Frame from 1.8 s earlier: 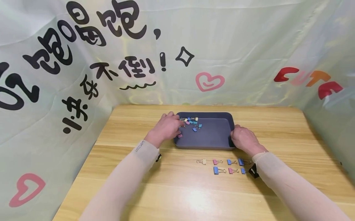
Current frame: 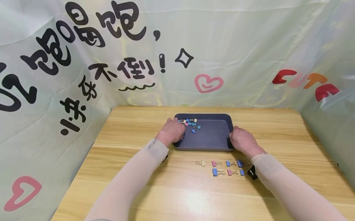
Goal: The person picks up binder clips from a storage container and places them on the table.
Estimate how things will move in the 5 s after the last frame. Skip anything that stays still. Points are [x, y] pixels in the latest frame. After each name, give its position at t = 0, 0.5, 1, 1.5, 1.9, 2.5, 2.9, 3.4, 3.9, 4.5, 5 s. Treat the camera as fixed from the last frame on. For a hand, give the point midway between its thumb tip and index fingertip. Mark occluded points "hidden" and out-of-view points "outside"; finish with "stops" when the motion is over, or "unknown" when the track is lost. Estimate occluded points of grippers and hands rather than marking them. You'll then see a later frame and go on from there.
pink binder clip: hidden [185, 136] [185, 136] [186, 134] [190, 132] [200, 165] [202, 170] stops
left hand: [185, 136] [186, 138] [187, 138] [188, 137] [192, 137] [201, 168] [202, 172] stops

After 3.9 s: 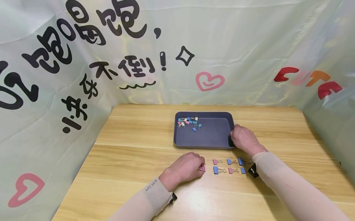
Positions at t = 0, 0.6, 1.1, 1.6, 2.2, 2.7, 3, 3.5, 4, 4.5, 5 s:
teal binder clip: [200, 126] [200, 126] [200, 126] [200, 126] [200, 126] [200, 126] [200, 126] [197, 129] [197, 131] [190, 136] hidden
left hand: [204, 170] [205, 171] [205, 170] [198, 144] [195, 130] [197, 130] [197, 130] [193, 132] [193, 133] [193, 129] [193, 130]

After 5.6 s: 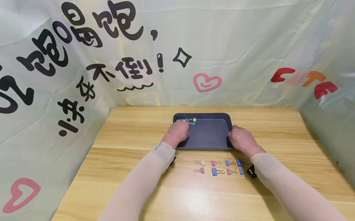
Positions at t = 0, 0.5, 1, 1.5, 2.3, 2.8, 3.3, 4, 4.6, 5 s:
blue binder clip: hidden [190, 129] [190, 126] [188, 135] [186, 162] stops
left hand: [190, 131] [192, 130] [194, 127] [192, 138] [187, 165] [188, 164] [188, 164] [189, 164] [189, 160] [186, 132]

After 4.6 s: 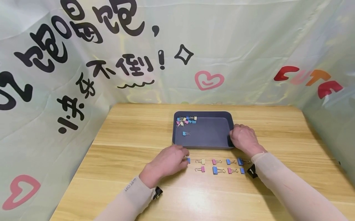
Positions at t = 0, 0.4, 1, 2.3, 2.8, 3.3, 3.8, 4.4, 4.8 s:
left hand: [190, 159] [188, 131] [192, 132] [192, 131] [190, 137] [193, 140] [194, 140] [191, 138] [191, 137]

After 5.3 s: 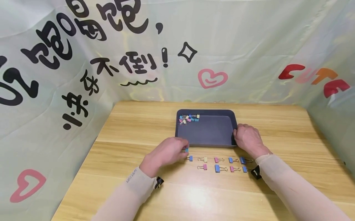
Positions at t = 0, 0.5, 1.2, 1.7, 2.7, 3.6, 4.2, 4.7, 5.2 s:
teal binder clip: [186, 150] [188, 164] stops
left hand: [190, 154] [192, 168] [193, 170] [192, 166] [192, 122] [194, 124] [192, 131] [192, 132] [192, 135]

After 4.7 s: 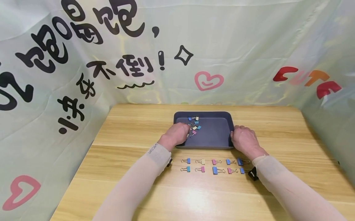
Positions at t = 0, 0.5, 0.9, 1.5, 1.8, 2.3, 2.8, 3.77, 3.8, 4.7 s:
pale yellow binder clip: [187, 135] [188, 135] [187, 134] [181, 134] [175, 139] [172, 154] [175, 159] stops
left hand: [190, 134] [189, 137] [191, 136] [185, 136] [178, 141] [175, 155] [177, 161] stops

